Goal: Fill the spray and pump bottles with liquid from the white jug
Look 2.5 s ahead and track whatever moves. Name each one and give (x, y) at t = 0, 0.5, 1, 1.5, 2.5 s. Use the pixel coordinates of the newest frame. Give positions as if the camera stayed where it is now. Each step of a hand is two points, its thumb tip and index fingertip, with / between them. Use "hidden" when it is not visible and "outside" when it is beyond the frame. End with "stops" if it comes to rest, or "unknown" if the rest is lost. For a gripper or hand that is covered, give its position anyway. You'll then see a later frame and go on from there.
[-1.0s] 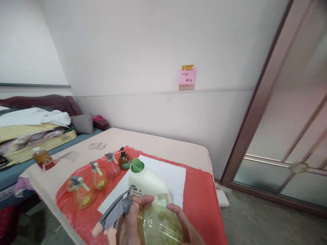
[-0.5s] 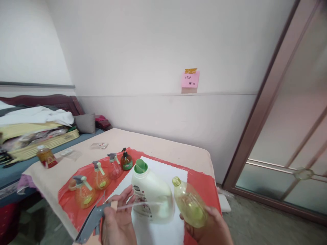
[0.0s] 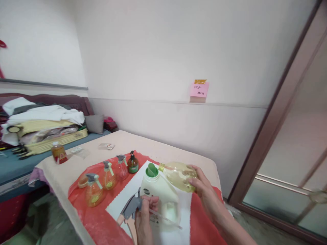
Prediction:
translucent yellow-green bottle: (180, 176) (169, 161) (158, 154) (178, 177) (185, 220)
gray and peach spray head with tube: (133, 208) (132, 204) (130, 201) (129, 200) (138, 202)
left hand: (146, 195)/(152, 200) (143, 195)/(153, 199) (138, 193)/(147, 196) (139, 192)/(151, 199) (152, 190)/(156, 190)
right hand: (190, 176)/(187, 168) (172, 159)/(171, 148) (155, 152)/(159, 140) (185, 179)/(189, 166) (206, 223)/(192, 203)

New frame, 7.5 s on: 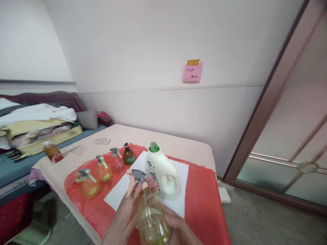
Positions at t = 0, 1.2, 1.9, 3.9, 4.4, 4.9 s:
translucent yellow-green bottle: (153, 220) (151, 213) (151, 206) (138, 203) stops
gray and peach spray head with tube: (138, 177) (109, 177) (117, 171) (121, 184) stops
left hand: (141, 181)/(146, 180) (114, 174)/(116, 175) (122, 174)/(123, 177) unknown
right hand: (165, 217)/(148, 196) (159, 233)/(155, 196) (153, 216)/(159, 192) unknown

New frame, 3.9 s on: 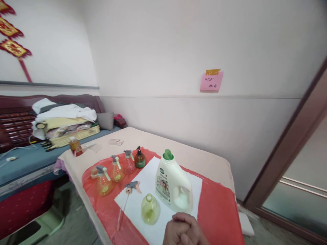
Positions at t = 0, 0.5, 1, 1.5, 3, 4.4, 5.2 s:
white jug with green spout: (173, 184) (173, 184) (173, 184) (173, 184) (173, 184) (212, 205) (214, 206)

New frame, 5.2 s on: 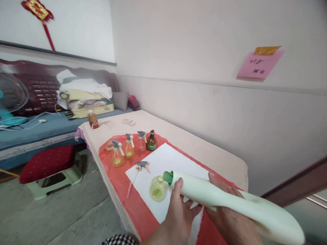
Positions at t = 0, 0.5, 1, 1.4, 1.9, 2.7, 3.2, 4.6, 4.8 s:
right hand: (208, 196)/(211, 176) (208, 196)/(206, 175) (209, 195)/(203, 175) (209, 196)/(203, 175) (208, 196)/(202, 175) (210, 198)/(198, 176) (209, 198)/(197, 177) (210, 200)/(197, 182) (211, 199)/(197, 180)

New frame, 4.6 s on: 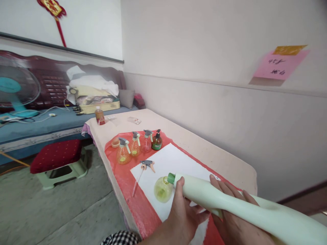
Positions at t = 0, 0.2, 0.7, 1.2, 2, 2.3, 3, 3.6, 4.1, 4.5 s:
right hand: (221, 205)/(207, 186) (222, 205)/(207, 184) (222, 205)/(207, 185) (224, 206)/(208, 186) (222, 206)/(208, 184) (224, 206)/(208, 186) (225, 207)/(207, 186) stops

